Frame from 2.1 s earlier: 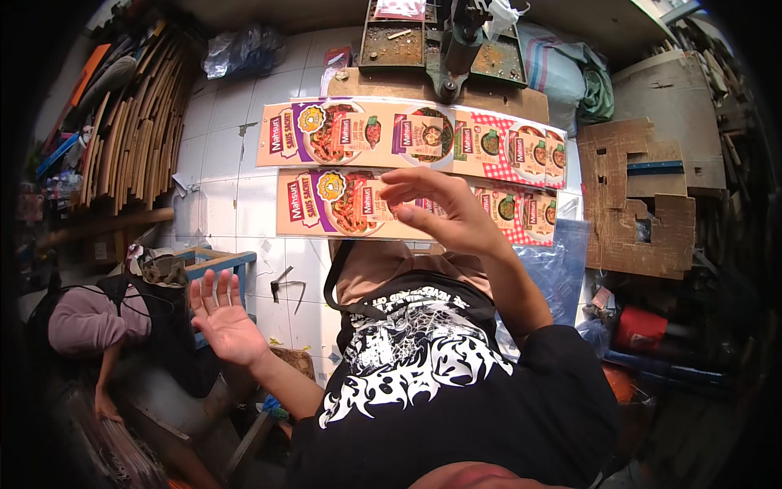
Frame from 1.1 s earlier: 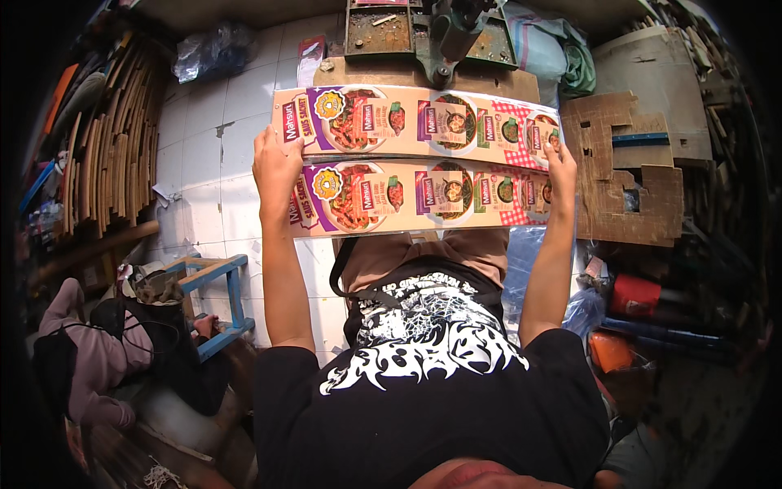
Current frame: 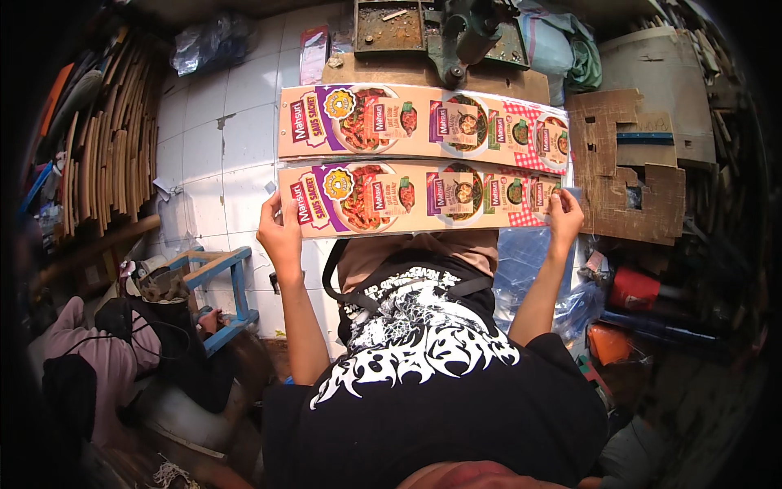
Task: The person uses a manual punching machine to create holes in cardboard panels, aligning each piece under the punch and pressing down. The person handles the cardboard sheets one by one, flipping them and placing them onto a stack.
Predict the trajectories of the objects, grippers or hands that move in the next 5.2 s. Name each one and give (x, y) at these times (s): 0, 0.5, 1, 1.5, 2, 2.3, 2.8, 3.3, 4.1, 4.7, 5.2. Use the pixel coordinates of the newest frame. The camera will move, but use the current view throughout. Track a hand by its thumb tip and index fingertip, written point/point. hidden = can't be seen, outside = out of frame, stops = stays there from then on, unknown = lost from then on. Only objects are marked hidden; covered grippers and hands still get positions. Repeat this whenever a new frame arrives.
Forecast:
printed Mahsuri cardboard panel: (426, 196) (448, 199) (441, 201) (421, 198) (427, 193) (424, 192) (418, 192) (413, 194) (420, 281) (427, 325) (449, 281)
left hand: (292, 201)/(279, 194) (271, 203)/(263, 197) (281, 200)/(273, 190) (291, 206)/(277, 195) (291, 202)/(278, 192) (291, 208)/(277, 199) (290, 208)/(280, 201) (284, 209)/(277, 200) (272, 239)/(250, 213) (301, 285)/(281, 250) (384, 204)/(375, 153)
right hand: (554, 195)/(561, 190) (548, 193)/(553, 190) (548, 190)/(558, 185) (553, 191)/(559, 188) (555, 196)/(561, 192) (568, 194)/(578, 189) (551, 189)/(563, 187) (563, 188)/(572, 186) (648, 265)/(646, 241) (611, 328)/(604, 312) (522, 235)/(525, 209)

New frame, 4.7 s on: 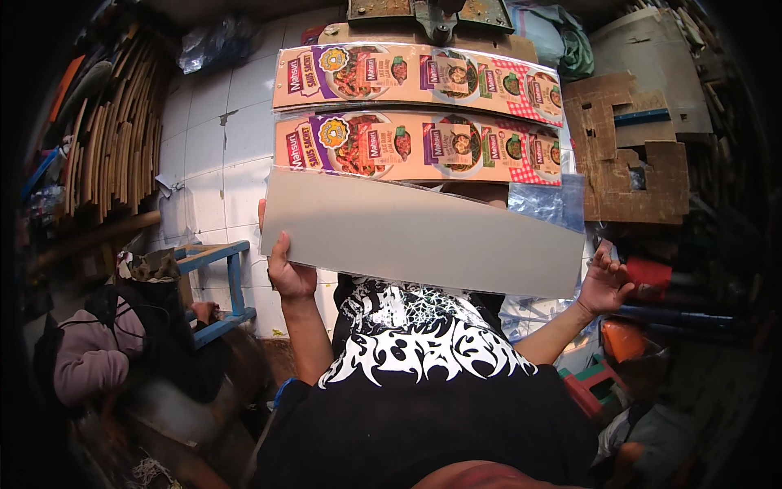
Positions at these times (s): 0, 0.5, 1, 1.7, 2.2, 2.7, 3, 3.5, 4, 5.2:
printed Mahsuri cardboard panel: (422, 238) (442, 168) (463, 158) (469, 110) (467, 98) (466, 96) (467, 95) (468, 95) (470, 100) (452, 118)
left hand: (285, 233)/(268, 201) (373, 131)/(366, 91) (416, 108)/(417, 94) (417, 58)/(420, 60) (418, 64)/(421, 63) (419, 66)/(422, 64) (419, 65)/(422, 63) (419, 65)/(422, 65) (419, 65)/(421, 63) (378, 81)/(394, 75)
right hand: (634, 289)/(624, 269) (525, 179)/(524, 153) (503, 169)/(506, 137) (500, 109)/(503, 91) (505, 113)/(510, 95) (505, 109)/(512, 92) (506, 110)/(512, 93) (506, 110)/(511, 94) (506, 108)/(512, 88) (503, 157)/(490, 121)

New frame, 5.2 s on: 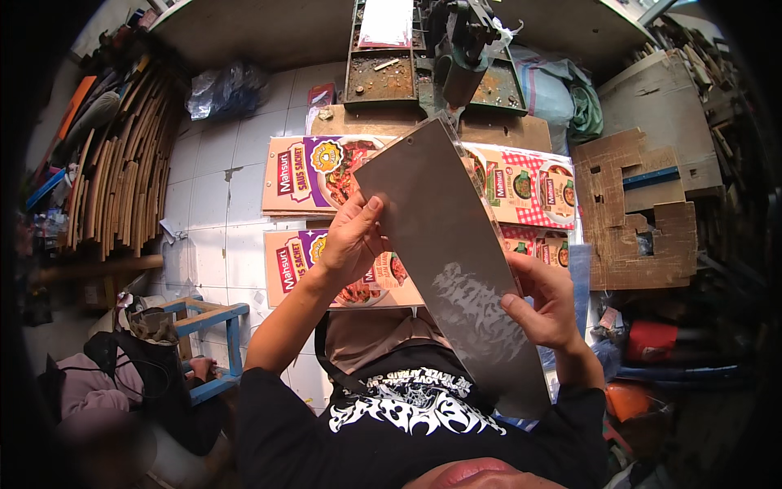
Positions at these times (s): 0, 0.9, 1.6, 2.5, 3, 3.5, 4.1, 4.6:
printed Mahsuri cardboard panel: (455, 251) (438, 243) (436, 244) (492, 214) (495, 204) stops
left hand: (374, 199)/(393, 186) (367, 196)/(379, 188) (368, 200)/(380, 191) (447, 152)/(453, 154) (453, 162)/(460, 151) (456, 165)/(463, 154) stops
right hand: (507, 298)/(497, 256) (496, 90)/(497, 86) (454, 122)/(451, 113) (517, 206)/(528, 172) (521, 202)/(529, 170) (523, 205)/(531, 173) stops

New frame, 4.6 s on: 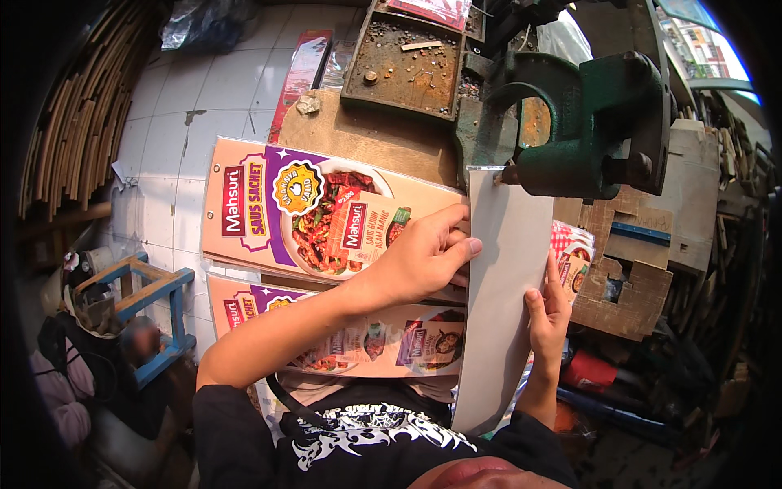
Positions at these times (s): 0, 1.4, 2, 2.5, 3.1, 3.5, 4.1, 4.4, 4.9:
printed Mahsuri cardboard panel: (503, 287) (354, 430) (386, 408) (423, 253) (423, 236) (431, 236) stops
printed Mahsuri cardboard panel: (398, 341) (398, 341) (398, 341) (398, 341) (398, 341) (398, 341) (401, 341) (405, 339) (411, 326)
left hand: (478, 245)/(487, 222) (249, 329)/(268, 373) (152, 371)/(163, 352) (215, 268)/(179, 220) (242, 267)/(219, 217) (210, 279)/(190, 234) (220, 293)/(206, 264) (221, 291)/(206, 264) (211, 272)/(197, 254)
right hand: (530, 291)/(547, 253) (523, 394)/(534, 373) (553, 385)/(553, 367) (561, 308)/(585, 277) (544, 304)/(573, 271) (567, 306)/(584, 289) (544, 319)/(557, 306) (546, 319)/(556, 309) (540, 312)/(550, 305)

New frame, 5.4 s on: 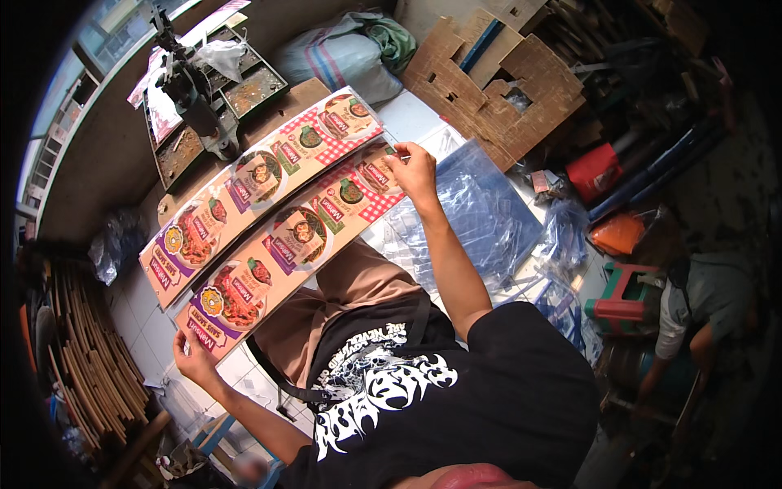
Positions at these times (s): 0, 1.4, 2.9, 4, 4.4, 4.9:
printed Mahsuri cardboard panel: (280, 252) (281, 252) (279, 252) (278, 254) (278, 255) (293, 266)
left hand: (188, 330)/(181, 329) (192, 336)/(184, 333) (197, 340)/(187, 341) (195, 344)/(185, 344) (191, 344)/(182, 344) (197, 355)/(190, 351)
right hand: (388, 159)/(398, 149) (396, 157)/(403, 149) (411, 164)/(417, 158) (414, 162)/(421, 158) (415, 159)/(423, 154) (435, 160)/(435, 162)

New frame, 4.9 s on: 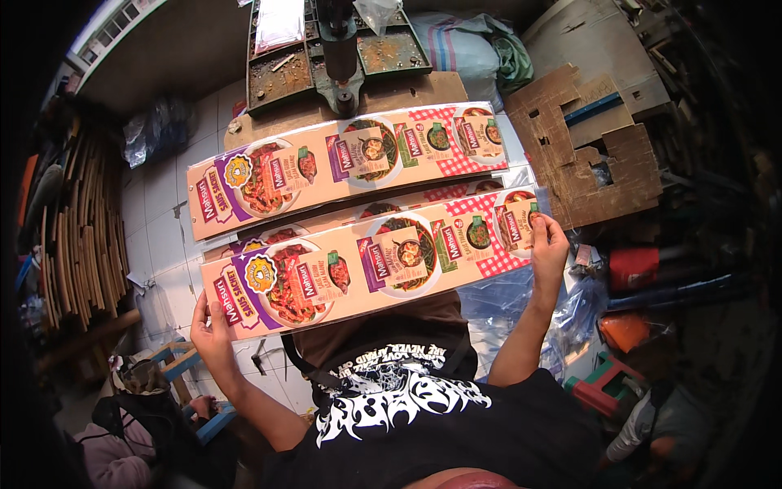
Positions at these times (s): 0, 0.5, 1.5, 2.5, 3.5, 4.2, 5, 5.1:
printed Mahsuri cardboard panel: (373, 263) (391, 307) (396, 294) (375, 260) (371, 258) (359, 245) (351, 243) (351, 245)
left hand: (213, 301)/(204, 290) (191, 357)/(186, 302) (299, 299)/(281, 257) (313, 270)/(315, 248) (318, 273)/(319, 249) (321, 258)/(330, 237) (329, 260)/(335, 237) (329, 261)/(334, 237)
right hand: (539, 217)/(535, 216) (615, 274)/(607, 223) (495, 274)/(491, 261) (418, 66)/(416, 61) (402, 66)/(402, 66) (366, 91)/(369, 91) (364, 96)/(361, 88) (366, 94)/(362, 87)

